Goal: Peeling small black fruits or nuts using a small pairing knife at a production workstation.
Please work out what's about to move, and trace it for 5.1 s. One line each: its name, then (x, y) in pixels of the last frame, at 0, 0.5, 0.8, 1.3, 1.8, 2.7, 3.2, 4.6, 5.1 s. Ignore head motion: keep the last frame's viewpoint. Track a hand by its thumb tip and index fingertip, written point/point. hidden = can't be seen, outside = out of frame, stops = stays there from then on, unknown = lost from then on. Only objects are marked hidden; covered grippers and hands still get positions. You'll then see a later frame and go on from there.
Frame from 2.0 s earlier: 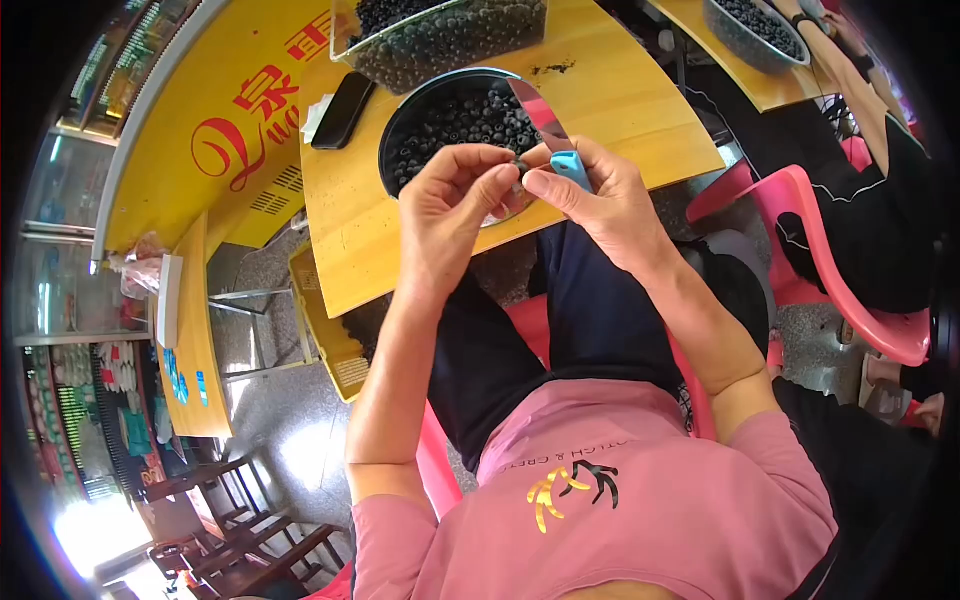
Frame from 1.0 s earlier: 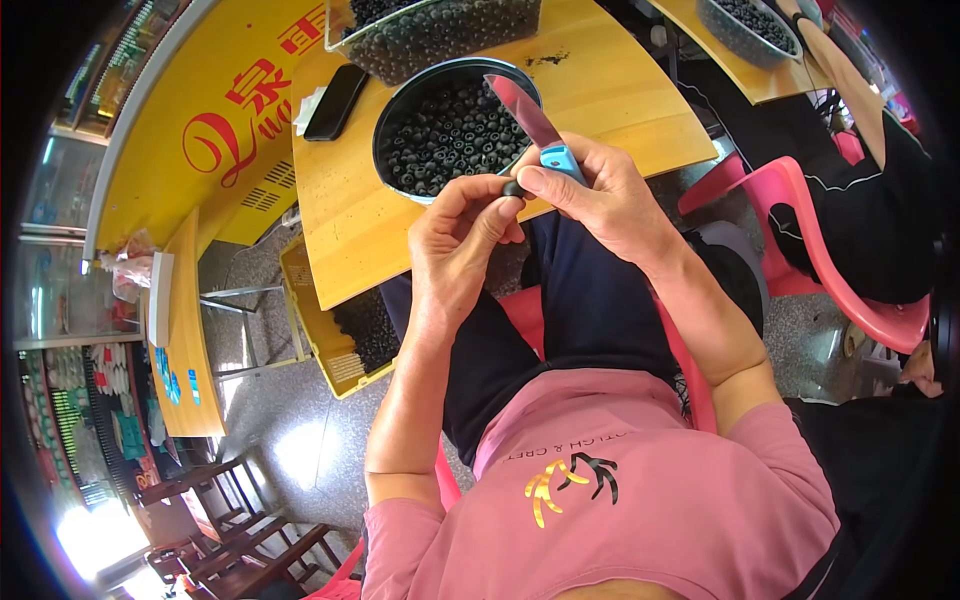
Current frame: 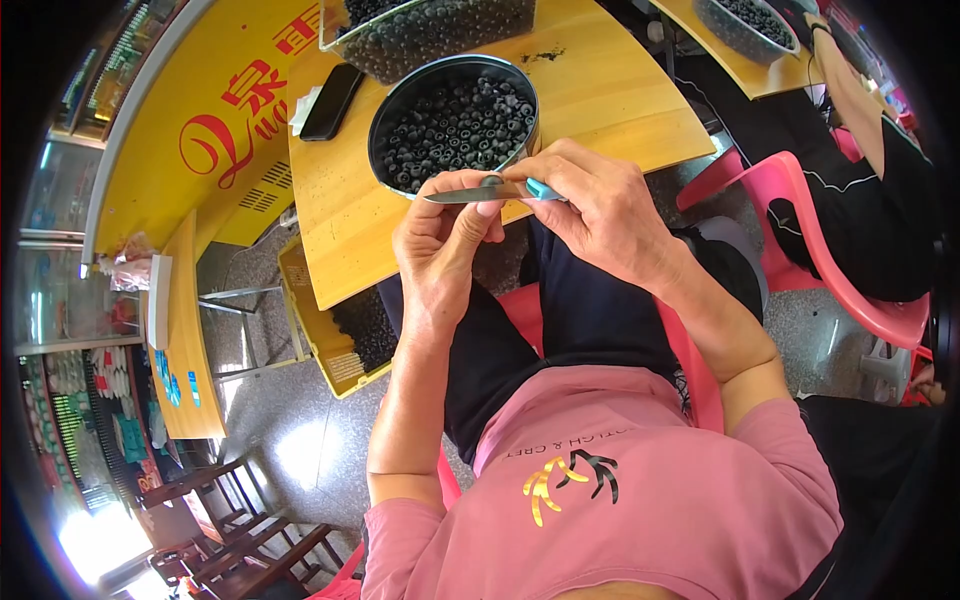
paring knife with blue handle: (519, 189) (527, 145) (525, 151) (490, 195) (492, 206) (586, 79) (552, 92) (534, 126) (524, 136)
small black fruit: (490, 184) (475, 194) (490, 200) (461, 203) (463, 202) (270, 268) hidden hidden hidden
left hand: (491, 197)/(490, 180) (472, 211)/(479, 185) (492, 214)/(488, 189) (462, 222)/(456, 198) (466, 220)/(464, 198) (277, 276)/(260, 266) (441, 164)/(443, 152) (488, 181)/(481, 156) (489, 196)/(485, 181)
right hand: (539, 195)/(522, 170) (527, 162)/(528, 145) (504, 184)/(510, 201) (493, 211)/(491, 187) (511, 209)/(493, 181) (581, 95)/(577, 86) (551, 105)/(543, 99) (508, 170)/(503, 167) (508, 167)/(507, 179)

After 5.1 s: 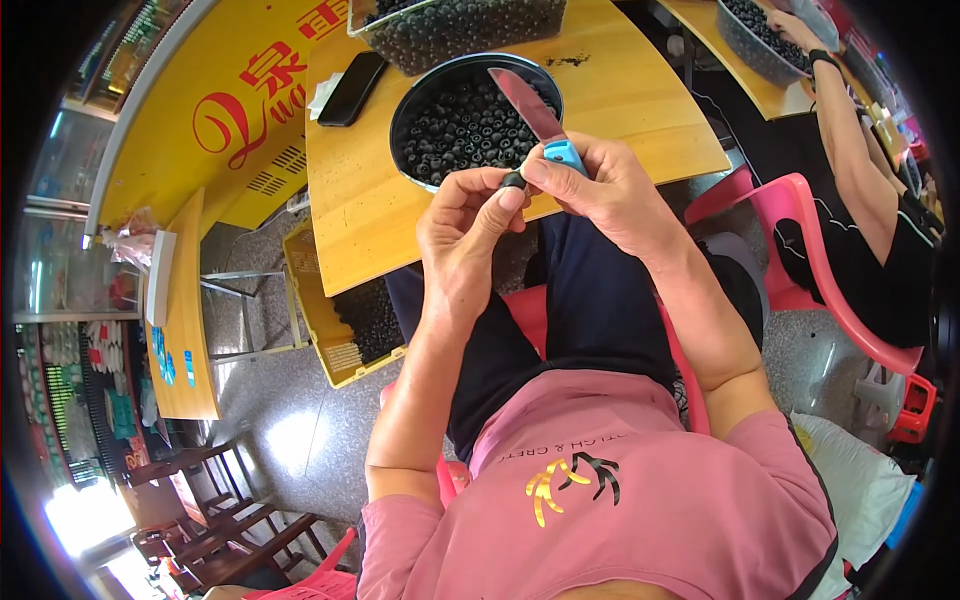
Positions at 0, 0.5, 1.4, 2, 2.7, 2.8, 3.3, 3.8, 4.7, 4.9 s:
paring knife with blue handle: (552, 136) (538, 179) (564, 134) (595, 125) (593, 138) (590, 138) (581, 139) (581, 133) (586, 142) (585, 140)
small black fruit: (513, 180) (503, 172) (442, 203) (279, 254) hidden hidden hidden hidden hidden hidden
small black fruit: hidden hidden hidden hidden hidden hidden hidden (529, 156) (550, 152) (548, 151)
left hand: (513, 192)/(509, 177) (498, 186)/(500, 169) (440, 217)/(435, 200) (291, 258)/(277, 250) (458, 148)/(454, 138) (458, 146)/(453, 137) (477, 164)/(481, 148) (537, 173)/(520, 145) (536, 166)/(529, 152) (537, 164)/(533, 147)
right hand: (535, 165)/(532, 178) (542, 188)/(537, 163) (561, 143)/(559, 128) (590, 135)/(587, 122) (589, 150)/(585, 140) (586, 150)/(581, 140) (578, 152)/(571, 143) (567, 152)/(550, 144) (563, 171)/(554, 158) (564, 167)/(554, 152)

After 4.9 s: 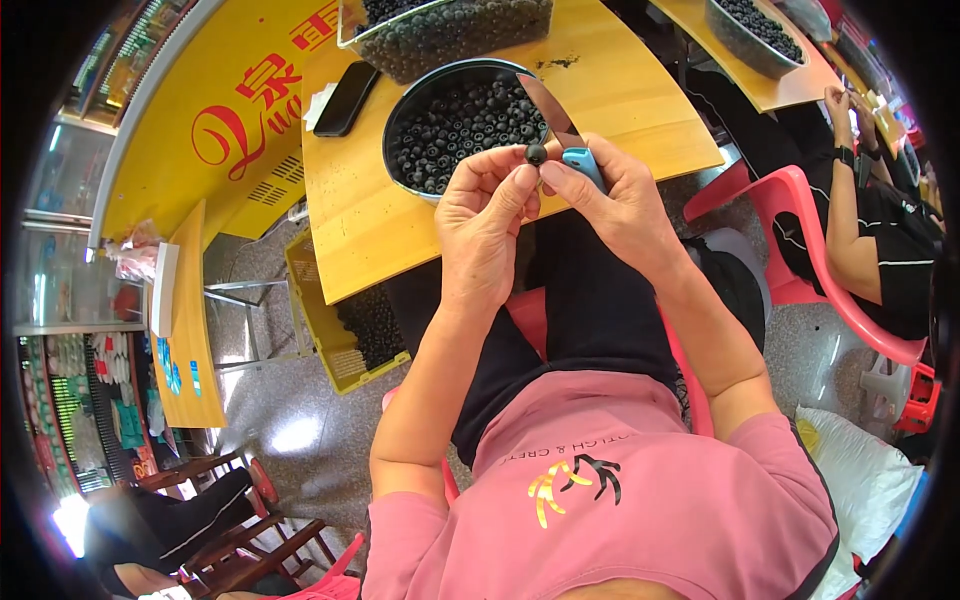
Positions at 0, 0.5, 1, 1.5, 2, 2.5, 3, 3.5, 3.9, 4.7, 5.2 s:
paring knife with blue handle: (571, 142) (570, 140) (566, 136) (561, 134) (552, 136) (543, 151) (525, 199) (598, 117) (595, 113) (570, 142) (566, 138)
small black fruit: (535, 154) (526, 161) (528, 170) (525, 176) (522, 182) (504, 193) (504, 196) (310, 250) hidden hidden hidden
left hand: (525, 169)/(520, 152) (530, 178)/(526, 153) (523, 185)/(519, 162) (526, 191)/(523, 170) (524, 200)/(520, 176) (507, 208)/(502, 190) (507, 214)/(500, 192) (323, 258)/(311, 249) (308, 232)/(297, 219) (454, 158)/(460, 143) (493, 167)/(478, 130)
right hand: (552, 171)/(542, 156) (551, 174)/(543, 153) (540, 176)/(534, 165) (542, 165)/(539, 173) (532, 177)/(532, 176) (530, 186)/(525, 186) (546, 203)/(528, 183) (595, 131)/(589, 118) (587, 130)/(582, 117) (569, 154)/(565, 145) (551, 158)/(538, 157)

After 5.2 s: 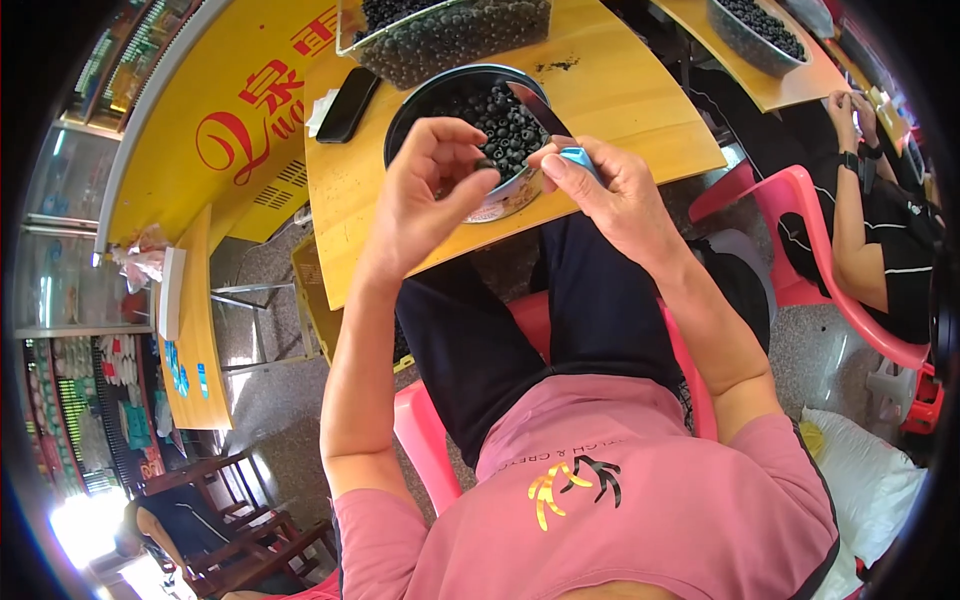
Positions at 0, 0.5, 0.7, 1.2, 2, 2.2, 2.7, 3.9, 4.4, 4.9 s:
paring knife with blue handle: (566, 144) (555, 152) (553, 151) (556, 151) (557, 151) (541, 178) (531, 195) (541, 184) (525, 223) (555, 172)
small black fruit: hidden (515, 191) (518, 187) (514, 189) (515, 191) (503, 186) (504, 187) (504, 217) (499, 221) (507, 236)
left hand: (492, 174)/(477, 137) (526, 205)/(509, 182) (531, 205)/(513, 185) (518, 206)/(510, 185) (515, 204)/(509, 186) (504, 199)/(497, 185) (502, 204)/(498, 182) (508, 234)/(501, 212) (498, 235)/(494, 216) (511, 254)/(505, 234)
right hand: (550, 165)/(538, 163) (531, 182)/(526, 193) (537, 175)/(532, 198) (535, 173)/(529, 192) (532, 176)/(528, 183) (537, 192)/(535, 175) (538, 202)/(532, 178) (530, 212)/(522, 214) (537, 223)/(523, 200) (544, 196)/(545, 191)

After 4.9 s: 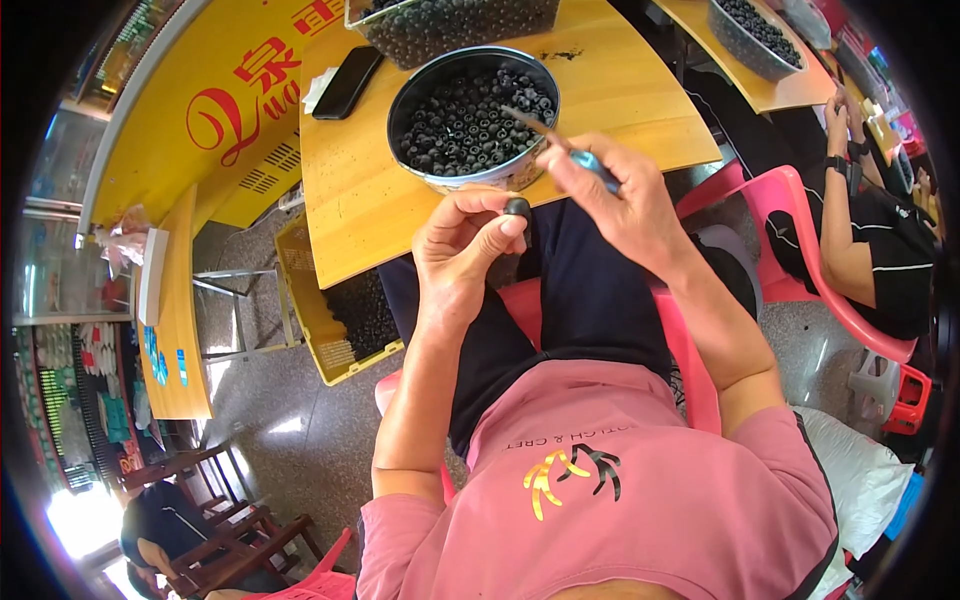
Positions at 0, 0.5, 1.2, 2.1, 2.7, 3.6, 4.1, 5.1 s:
paring knife with blue handle: (567, 148) (555, 199) (609, 222) (655, 113) (639, 117) (646, 112) (650, 113) (628, 103)
small black fruit: (516, 208) (528, 239) (351, 264) hidden hidden hidden hidden hidden
left hand: (520, 226)/(514, 207) (526, 255)/(520, 234) (360, 272)/(350, 264) (375, 288)/(349, 272) (365, 287)/(331, 268) (370, 284)/(337, 266) (375, 248)/(354, 225) (422, 109)/(425, 97)
right hand: (556, 170)/(555, 167) (545, 223)/(540, 243) (598, 239)/(591, 254) (656, 116)/(667, 123) (645, 122)/(657, 125) (652, 119)/(662, 119) (650, 120)/(661, 118) (626, 110)/(640, 113)

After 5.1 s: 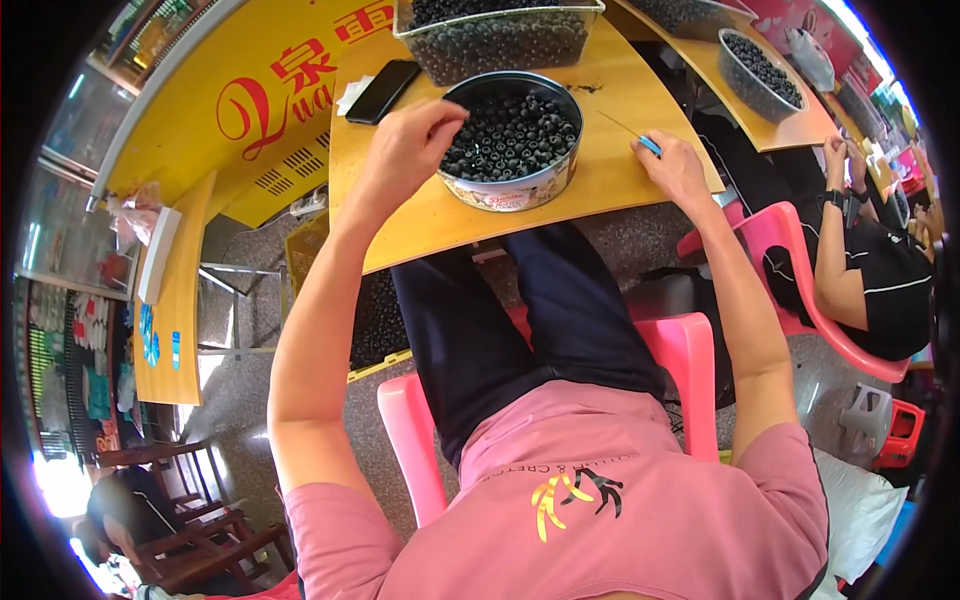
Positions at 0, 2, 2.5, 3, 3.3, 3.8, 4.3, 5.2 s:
paring knife with blue handle: (638, 136) (589, 120) (574, 130) (560, 132) (540, 166) (542, 165) (579, 139) (591, 138)
small black fruit: hidden (550, 155) (535, 165) (528, 169) (519, 165) (515, 163) (459, 145) hidden
left hand: (454, 123)/(457, 113) (546, 168)/(541, 144) (534, 181)/(531, 166) (530, 178)/(527, 166) (516, 172)/(515, 167) (515, 172)/(516, 161) (450, 150)/(465, 146) (494, 143)/(487, 133)
right hand: (636, 143)/(649, 147) (573, 144)/(557, 149) (552, 158)/(542, 160) (544, 157)/(538, 159) (549, 176)/(549, 157) (553, 173)/(547, 149) (577, 153)/(574, 142) (593, 153)/(587, 144)

